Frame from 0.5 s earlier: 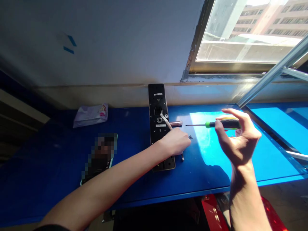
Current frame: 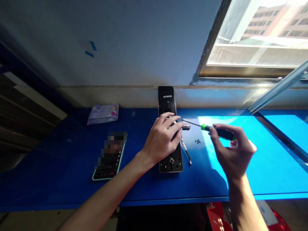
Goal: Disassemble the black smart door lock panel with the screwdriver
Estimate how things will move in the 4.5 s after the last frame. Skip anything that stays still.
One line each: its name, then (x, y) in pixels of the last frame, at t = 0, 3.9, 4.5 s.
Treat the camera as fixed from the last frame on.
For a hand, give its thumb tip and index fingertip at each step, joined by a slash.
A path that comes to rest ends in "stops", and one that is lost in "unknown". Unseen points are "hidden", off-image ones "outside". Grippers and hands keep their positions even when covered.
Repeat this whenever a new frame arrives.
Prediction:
green and black screwdriver: (209, 129) (184, 140) (184, 140)
left hand: (180, 129)/(185, 124) (156, 128)/(156, 119) (154, 128)/(154, 121)
right hand: (210, 129)/(215, 126) (165, 187)/(160, 177) (188, 119)/(188, 120)

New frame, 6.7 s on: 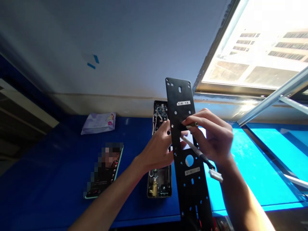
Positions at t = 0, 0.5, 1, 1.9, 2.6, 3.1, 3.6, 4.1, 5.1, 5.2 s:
long black lock back plate: (190, 164) (212, 164) (227, 161) (209, 159) (202, 154) (205, 154) (204, 146) stops
white wrapped cable: (196, 151) (178, 141) (185, 165) (170, 142) (170, 142) (170, 142) (170, 142) (170, 142) (170, 142) (168, 137)
left hand: (182, 143)/(187, 141) (176, 132)/(169, 141) (182, 147)/(180, 153) (193, 144)/(189, 144) (191, 143)/(189, 144) (194, 143)/(191, 142) (157, 129)/(159, 121) (157, 123)/(157, 113) (156, 120)/(156, 111) (156, 120)/(156, 111)
right hand: (189, 128)/(181, 125) (209, 133)/(206, 129) (220, 133)/(218, 129) (197, 133)/(197, 129) (193, 129)/(193, 124) (194, 126)/(194, 120) (174, 136)/(170, 135) (167, 125)/(160, 122) (167, 118)/(164, 115) (165, 117)/(165, 116)

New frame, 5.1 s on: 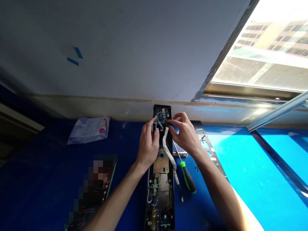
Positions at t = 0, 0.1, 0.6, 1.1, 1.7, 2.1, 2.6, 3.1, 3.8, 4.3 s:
white wrapped cable: (171, 158) (171, 156) (166, 146) (205, 161) (230, 168) (206, 149) (205, 146) (202, 148) (215, 169) (215, 169)
left hand: (156, 129)/(156, 118) (156, 129)/(156, 118) (157, 129)/(157, 118) (177, 138)/(183, 131) (197, 136)/(201, 134) (198, 168)/(200, 170) (196, 163)/(195, 167) (195, 169)/(198, 169) (150, 148)/(157, 142) (153, 155)/(157, 145)
right hand: (169, 125)/(166, 123) (167, 124)/(167, 123) (161, 121)/(164, 117) (171, 133)/(175, 139) (221, 155)/(213, 154) (199, 153)/(199, 148) (201, 149)/(201, 145) (200, 150)/(201, 146) (179, 152)/(175, 151) (161, 159)/(158, 152)

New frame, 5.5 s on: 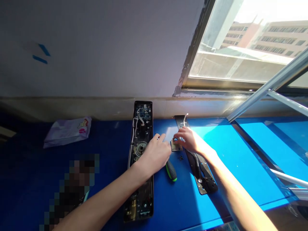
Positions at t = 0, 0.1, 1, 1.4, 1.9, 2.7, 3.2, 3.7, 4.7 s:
small dark lock insert: (141, 149) (141, 149) (141, 149) (141, 149) (141, 149) (139, 148) (138, 148) (178, 138) (177, 145)
left hand: (170, 150)/(167, 152) (170, 151)/(167, 152) (167, 152)/(166, 150) (169, 150)/(166, 152) (170, 150)/(166, 151) (128, 148)/(134, 137) (128, 147)/(134, 137) (166, 148)/(169, 145) (170, 152)/(168, 151)
right hand: (173, 141)/(172, 135) (173, 142)/(172, 135) (175, 143)/(173, 137) (176, 145)/(174, 137) (174, 142)/(173, 137) (136, 155)/(134, 149) (138, 154)/(137, 150) (178, 139)/(178, 138) (174, 145)/(174, 139)

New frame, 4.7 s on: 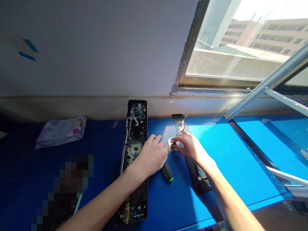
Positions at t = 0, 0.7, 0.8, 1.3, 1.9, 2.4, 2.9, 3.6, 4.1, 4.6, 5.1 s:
green and black screwdriver: (165, 166) (165, 166) (158, 161) (160, 157) (130, 139) (112, 157) (111, 158) (94, 164) (94, 164) (68, 180) (90, 177)
left hand: (167, 152)/(164, 151) (142, 151)/(152, 143) (135, 150)/(143, 140) (125, 155)/(129, 141) (125, 151)/(128, 141) (127, 147)/(131, 138) (129, 166)/(130, 149) (136, 163)/(137, 157) (136, 163)/(137, 154) (136, 164)/(135, 151) (136, 163)/(135, 152)
right hand: (170, 145)/(171, 139) (157, 166)/(163, 160) (158, 168)/(162, 162) (164, 159)/(165, 159) (143, 130)/(149, 115) (140, 144)/(128, 136) (138, 146)/(134, 140) (128, 151)/(120, 148) (117, 154)/(126, 151) (115, 161)/(98, 149) (126, 155)/(106, 138)

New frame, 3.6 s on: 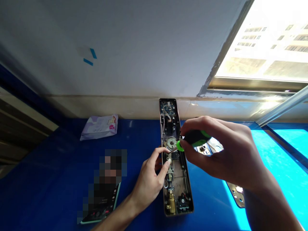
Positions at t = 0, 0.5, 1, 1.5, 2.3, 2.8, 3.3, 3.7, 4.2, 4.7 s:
green and black screwdriver: (184, 143) (181, 143) (174, 151) (182, 152) (186, 157) (185, 156) (192, 153) (192, 151) stops
right hand: (184, 142)/(181, 137) (174, 143)/(183, 141) (175, 149)/(161, 135) (184, 145)/(168, 126) (188, 145)/(170, 130) (181, 147)/(171, 132) (175, 148)/(174, 139) (178, 148)/(171, 134) (174, 148)/(171, 133) (174, 151)/(171, 135)

